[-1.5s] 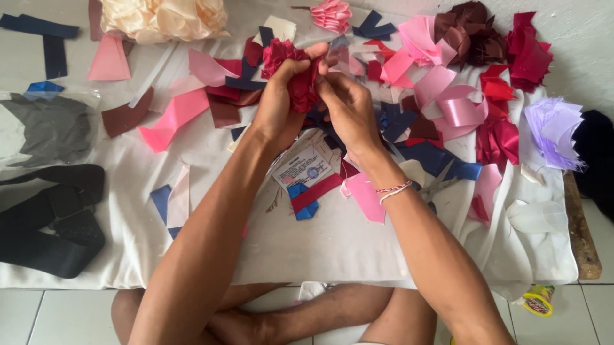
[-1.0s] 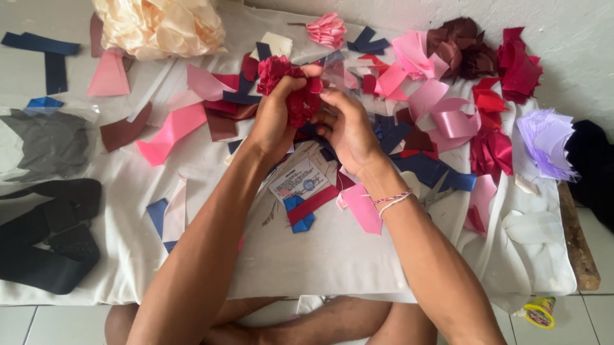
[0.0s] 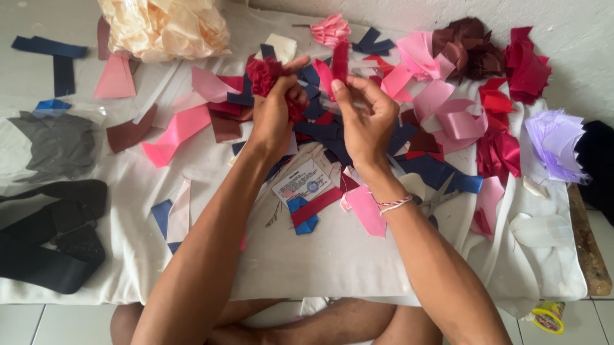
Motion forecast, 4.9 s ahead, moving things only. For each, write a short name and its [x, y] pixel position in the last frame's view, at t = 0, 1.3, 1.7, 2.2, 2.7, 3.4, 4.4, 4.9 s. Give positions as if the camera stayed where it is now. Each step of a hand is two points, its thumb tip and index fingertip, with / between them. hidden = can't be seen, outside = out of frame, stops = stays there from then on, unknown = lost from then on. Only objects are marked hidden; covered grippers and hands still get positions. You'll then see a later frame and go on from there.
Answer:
bunch of dark red satin petals: [275, 86] [275, 89] [279, 90] [323, 123] [330, 115] [346, 109] [336, 115] [330, 125]
left hand: [291, 80]/[307, 58] [298, 72]/[298, 89] [301, 85]/[313, 75] [333, 128]/[339, 132] [328, 125]/[334, 132] [332, 128]/[341, 61] [317, 134]/[334, 69] [322, 145]/[327, 81]
right hand: [335, 87]/[338, 82] [301, 111]/[302, 106] [303, 114]/[322, 83] [317, 143]/[299, 107] [329, 143]/[326, 107] [364, 107]/[350, 74] [334, 133]/[325, 102] [335, 144]/[326, 117]

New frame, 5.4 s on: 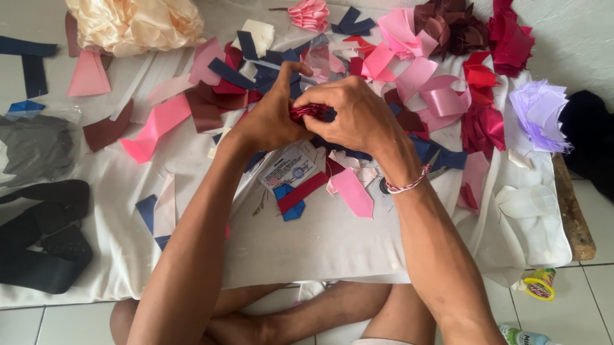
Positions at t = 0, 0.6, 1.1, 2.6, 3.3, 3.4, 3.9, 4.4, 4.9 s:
bunch of dark red satin petals: [310, 112] [418, 18] [559, 108] [507, 139] [507, 139] [507, 139] [507, 139] [507, 139] hidden
cream fabric petal: [520, 160] [520, 160] [520, 160] [520, 160] [557, 178] [562, 178] outside outside outside
left hand: [308, 135]/[308, 73] [334, 127]/[332, 73] [338, 126]/[340, 100] [329, 118]/[333, 97] [331, 122]/[333, 105] [329, 122]/[332, 106] [319, 123]/[322, 105] [310, 116]/[308, 105] [307, 111]/[304, 108]
right hand: [309, 115]/[297, 106] [431, 34]/[438, 10] [568, 111]/[595, 109] [582, 139]/[586, 134] [581, 204]/[583, 194] [586, 204]/[589, 194] outside outside outside

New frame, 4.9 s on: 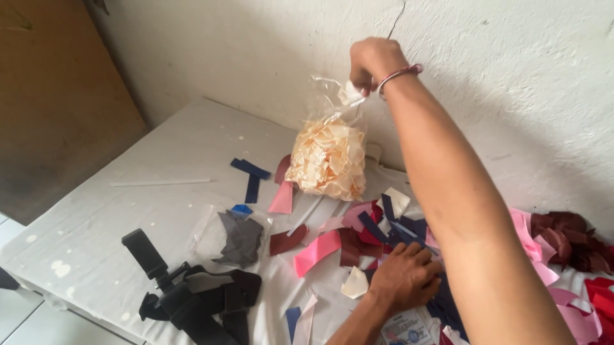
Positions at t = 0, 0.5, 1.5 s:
cream fabric petal: [351, 94] [354, 113] hidden
left hand: [434, 279]/[430, 274] [433, 279]/[428, 276] [444, 278]/[441, 267]
right hand: [369, 95]/[369, 91] [364, 107]/[372, 94] unknown

